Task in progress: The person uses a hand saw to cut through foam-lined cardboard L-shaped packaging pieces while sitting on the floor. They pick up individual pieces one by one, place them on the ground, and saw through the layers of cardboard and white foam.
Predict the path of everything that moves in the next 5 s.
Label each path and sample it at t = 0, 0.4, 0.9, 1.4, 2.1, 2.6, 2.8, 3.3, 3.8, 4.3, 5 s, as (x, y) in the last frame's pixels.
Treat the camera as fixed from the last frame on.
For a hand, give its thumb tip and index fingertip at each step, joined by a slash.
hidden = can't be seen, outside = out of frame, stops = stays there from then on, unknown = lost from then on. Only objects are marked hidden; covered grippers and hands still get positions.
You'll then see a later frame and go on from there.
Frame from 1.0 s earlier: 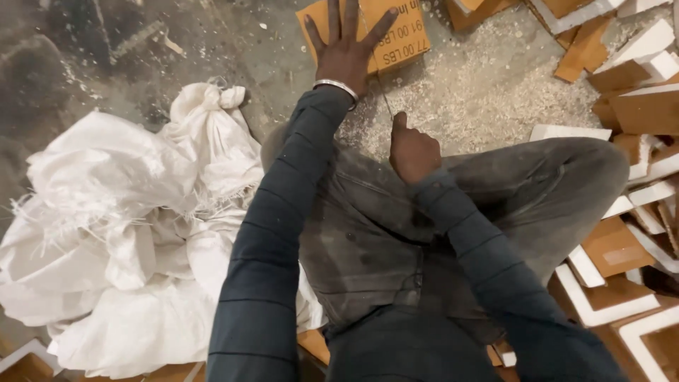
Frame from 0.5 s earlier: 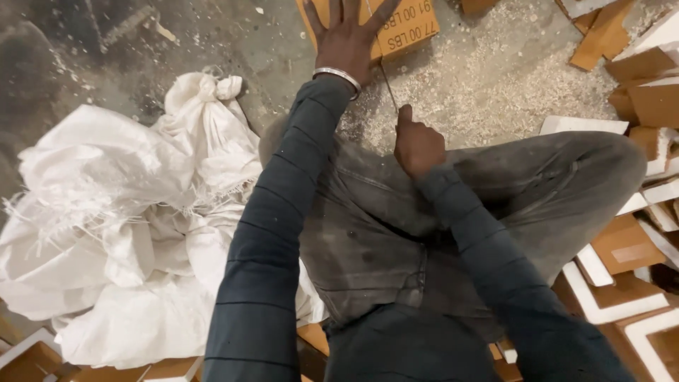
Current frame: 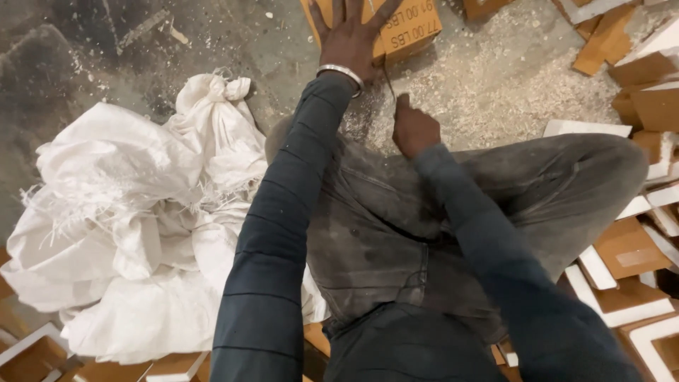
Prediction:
hand saw with pale handle: (394, 95) (386, 74) (398, 98) (390, 92) (382, 71) (400, 103) (397, 93) (417, 123) (394, 89) (379, 78) (381, 85)
foam-lined L-shaped cardboard piece: (373, 21) (371, 21) (380, 31) (362, 19) (356, 11) (359, 12) (355, 9) outside (339, 8) (335, 12) (337, 14)
left hand: (379, 64)/outside (367, 45)/outside (384, 48)/outside (369, 59)/(396, 11) (370, 61)/(386, 3) (353, 68)/outside (355, 71)/outside (353, 60)/outside (344, 78)/(343, 17) (332, 51)/(337, 18) (338, 69)/(348, 33)
right hand: (401, 120)/(405, 95) (389, 98)/(394, 79) (404, 126)/(415, 118) (398, 117)/(407, 112) (387, 94)/(390, 82) (410, 136)/(418, 122) (408, 130)/(416, 116) (421, 163)/(432, 152) (402, 130)/(411, 115) (392, 108)/(398, 89) (399, 121)/(402, 111)

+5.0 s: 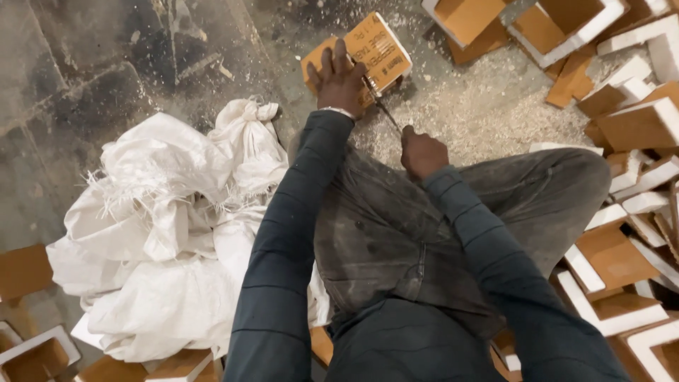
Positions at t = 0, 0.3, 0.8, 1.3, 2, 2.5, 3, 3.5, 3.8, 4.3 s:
hand saw with pale handle: (390, 118) (416, 142) (437, 114) (504, 111) (534, 112) (527, 113) (529, 124) (519, 118) (521, 113) (514, 111)
foam-lined L-shaped cardboard piece: (355, 64) (327, 68) (324, 68) (323, 51) (309, 26) outside outside hidden hidden hidden
foam-lined cardboard corner with printed text: hidden (406, 59) (406, 59) (406, 59) (406, 59) (406, 59) (413, 75) outside stops
left hand: (355, 104)/(364, 76) (355, 99)/(353, 67) (356, 90)/(323, 50) (360, 87)/(339, 35) (340, 41)/(320, 38) (361, 76)/(379, 27) (381, 74)/(375, 50) (345, 48)/(323, 26) (361, 76)/(347, 56) (392, 124)/(386, 104)
right hand: (406, 147)/(408, 139) (428, 168)/(433, 158) (441, 148)/(445, 137) (491, 143)/(493, 132) (508, 141)/(514, 134) (501, 141)/(510, 135) (506, 148)/(517, 137) (501, 151)/(518, 134) (499, 149)/(512, 134) (490, 149)/(508, 132)

